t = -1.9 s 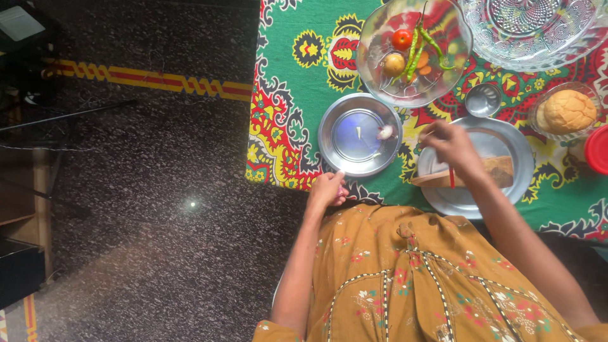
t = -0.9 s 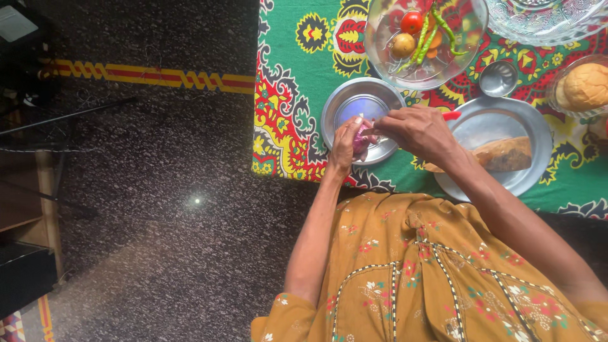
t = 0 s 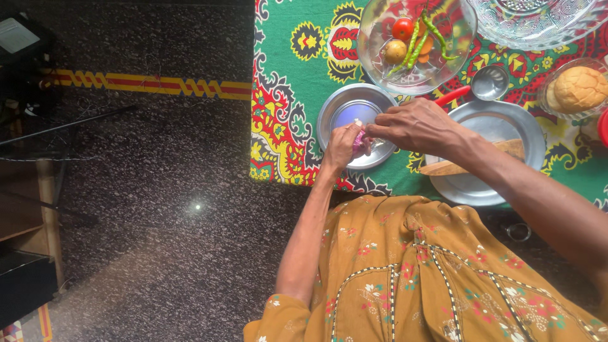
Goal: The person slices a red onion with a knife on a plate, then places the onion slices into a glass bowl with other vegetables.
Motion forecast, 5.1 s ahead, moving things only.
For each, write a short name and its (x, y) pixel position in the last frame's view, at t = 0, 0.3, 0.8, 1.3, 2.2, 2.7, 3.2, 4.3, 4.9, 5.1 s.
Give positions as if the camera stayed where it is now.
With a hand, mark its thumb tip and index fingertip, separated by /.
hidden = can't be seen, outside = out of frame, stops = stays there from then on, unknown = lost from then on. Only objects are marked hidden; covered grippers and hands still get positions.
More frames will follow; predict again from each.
red-handled knife: (427, 106) (423, 107) (417, 98) (406, 94) (406, 114) (406, 116) (405, 121) (425, 131) (408, 137) (408, 145)
red onion: (361, 142) (363, 143) (354, 110) (368, 112) (374, 114) (376, 119) (375, 130) (373, 128) (371, 124) (367, 120)
left hand: (358, 121)/(370, 132) (363, 124)/(373, 138) (337, 93)/(363, 103) (382, 127)/(376, 91) (387, 127)/(372, 92) (386, 136)/(378, 102) (388, 144)/(373, 109) (382, 146)/(383, 109) (387, 136)/(377, 112) (383, 127)/(368, 105)
right hand: (387, 133)/(370, 130) (384, 136)/(370, 138) (370, 111)/(371, 110) (381, 103)/(388, 113) (387, 108)/(393, 119) (385, 114)/(390, 120) (388, 121)/(391, 123) (389, 125)/(396, 134) (383, 125)/(390, 138) (381, 124)/(384, 138)

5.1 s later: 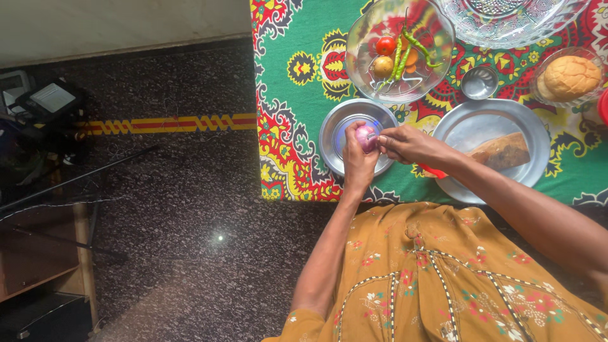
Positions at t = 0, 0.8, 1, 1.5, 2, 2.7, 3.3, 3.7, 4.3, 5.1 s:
red-handled knife: (409, 157) (404, 146) (407, 151) (389, 149) (393, 152) (401, 145) (394, 146) (396, 156) (396, 145) (421, 79)
red onion: (366, 138) (368, 139) (367, 141) (358, 142) (356, 147) (352, 149) (354, 145) (351, 138) (339, 141) (343, 135)
left hand: (382, 142)/(365, 123) (388, 150)/(367, 124) (385, 150)/(359, 126) (373, 148)/(348, 130) (373, 158)/(355, 132) (365, 160)/(350, 133) (372, 157)/(350, 131) (365, 150)/(346, 126) (326, 140)/(340, 135) (330, 137)/(353, 137)
right hand: (379, 140)/(385, 153) (380, 138)/(385, 144) (379, 138)/(385, 147) (363, 145)/(376, 140) (372, 139)/(369, 138) (379, 140)/(377, 133) (367, 147)/(365, 132) (376, 141)/(374, 138) (386, 138)/(380, 128) (416, 81)/(410, 80)

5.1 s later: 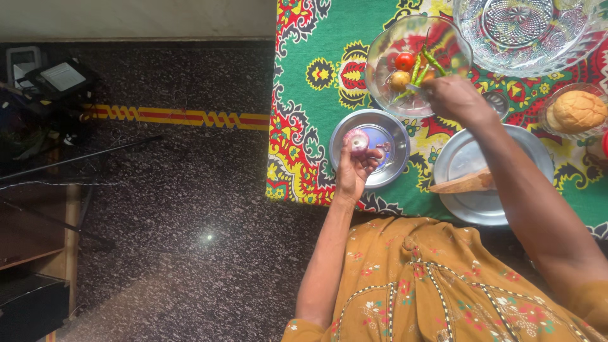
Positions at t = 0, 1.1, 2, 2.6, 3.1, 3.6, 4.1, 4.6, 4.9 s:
red-handled knife: (439, 95) (523, 186) (520, 189) (509, 183) (511, 176) stops
red onion: (356, 142) (492, 182) (511, 169) (505, 167) (507, 162) stops
left hand: (344, 142)/(366, 144) (498, 199)/(497, 165) (506, 184)/(510, 154) (505, 182)/(501, 154) (506, 178)/(499, 150) (503, 179)/(500, 150) (504, 178)/(502, 149) stops
right hand: (434, 96)/(427, 95) (528, 190)/(524, 183) (518, 198)/(521, 202) (513, 196)/(510, 197) (509, 186)/(515, 194) (518, 192)/(519, 194) (519, 193)/(520, 195) (514, 181)/(516, 191) (513, 186)/(517, 196)

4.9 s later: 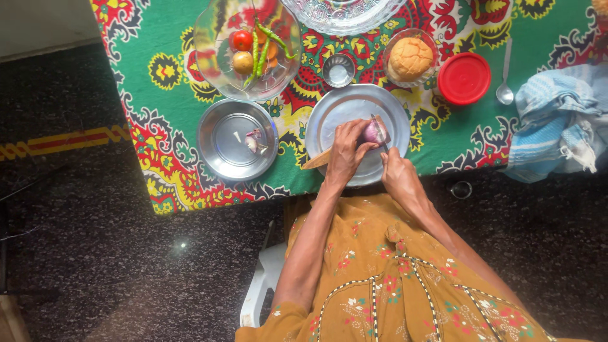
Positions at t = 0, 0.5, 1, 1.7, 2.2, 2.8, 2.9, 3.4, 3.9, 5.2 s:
red-handled knife: (385, 145) (380, 142) (386, 155) (385, 155) (381, 155) (385, 161) (386, 160) (420, 181) (360, 113) (309, 147)
red onion: (373, 132) (374, 134) (379, 143) (376, 143) (373, 144) (371, 139) (371, 138) (369, 133) (346, 142) (277, 173)
left hand: (376, 146)/(367, 120) (373, 143)/(365, 121) (365, 134)/(368, 130) (362, 138)/(362, 133) (355, 141)/(356, 137) (387, 169)/(391, 146) (385, 165)/(387, 147) (378, 135)/(376, 126) (329, 124)/(339, 119) (282, 168)/(263, 151)
right hand: (384, 155)/(391, 162) (380, 152)/(387, 154) (386, 164)/(393, 162) (385, 162)/(395, 163) (382, 164)/(389, 163) (391, 169)/(391, 161) (391, 170)/(392, 163) (412, 187)/(418, 189) (352, 149)/(351, 123) (306, 180)/(309, 157)

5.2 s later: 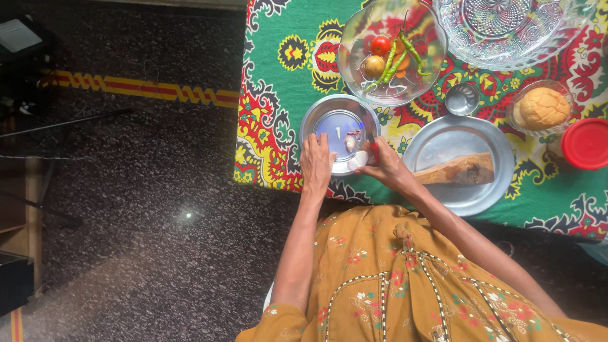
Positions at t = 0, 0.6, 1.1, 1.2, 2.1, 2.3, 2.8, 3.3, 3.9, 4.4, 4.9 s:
red-handled knife: (370, 141) (450, 62) (440, 58) (443, 54) (426, 70) (410, 67) (398, 62) (417, 86) (451, 68) (424, 89) (401, 113)
red onion: (329, 159) (397, 96) (410, 90) (411, 89) (385, 83) (376, 86) (378, 88) (387, 92) (402, 82) (383, 103) (368, 128)
cut onion half: (358, 161) (425, 85) (429, 79) (430, 77) (404, 79) (402, 69) (403, 61) (404, 51) stops
left hand: (334, 155)/(323, 134) (402, 106)/(405, 73) (406, 97)/(413, 68) (412, 102)/(418, 70) (390, 85)/(386, 60) (368, 72)/(381, 73) (378, 81)/(384, 70) (376, 75)/(385, 79) (398, 78)/(400, 72) (374, 97)/(374, 94) (358, 128)/(354, 120)
right hand: (357, 171)/(367, 150) (421, 92)/(440, 77) (419, 89)/(431, 68) (422, 84)/(431, 67) (413, 87)/(406, 79) (398, 88)/(395, 88) (390, 71)/(387, 70) (399, 91)/(392, 79) (414, 85)/(413, 71) (392, 106)/(390, 94) (375, 126)/(368, 120)

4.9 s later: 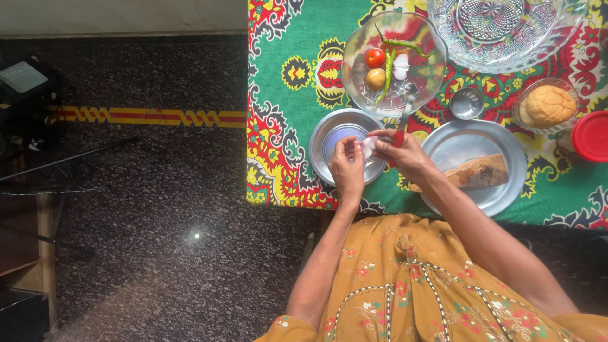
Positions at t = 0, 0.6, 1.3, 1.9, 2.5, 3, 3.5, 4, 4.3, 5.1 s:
red-handled knife: (402, 128) (391, 134) (394, 134) (409, 113) (466, 107) (486, 100) (432, 75) (447, 49) (439, 59) (448, 50)
red onion: (371, 145) (370, 152) (375, 153) (377, 135) (394, 103) (386, 100) (377, 96) (403, 72) (406, 82) (410, 83)
cut onion half: (401, 66) (401, 66) (401, 66) (401, 66) (401, 66) (399, 73) (397, 79) hidden hidden hidden
left hand: (361, 146)/(356, 138) (371, 159)/(362, 144) (337, 158)/(338, 147) (367, 132)/(368, 128) (398, 100)/(392, 93) (398, 74)/(401, 69) (379, 97)/(374, 85) (388, 70)/(393, 62) (367, 88)/(372, 57) (406, 101)/(413, 69)
right hand: (377, 143)/(370, 137) (374, 147)/(364, 136) (377, 154)/(368, 141) (383, 134)/(379, 120) (435, 117)/(432, 111) (461, 116)/(454, 107) (412, 92)/(410, 79) (411, 76)/(405, 60) (412, 78)/(408, 65) (424, 78)/(415, 68)

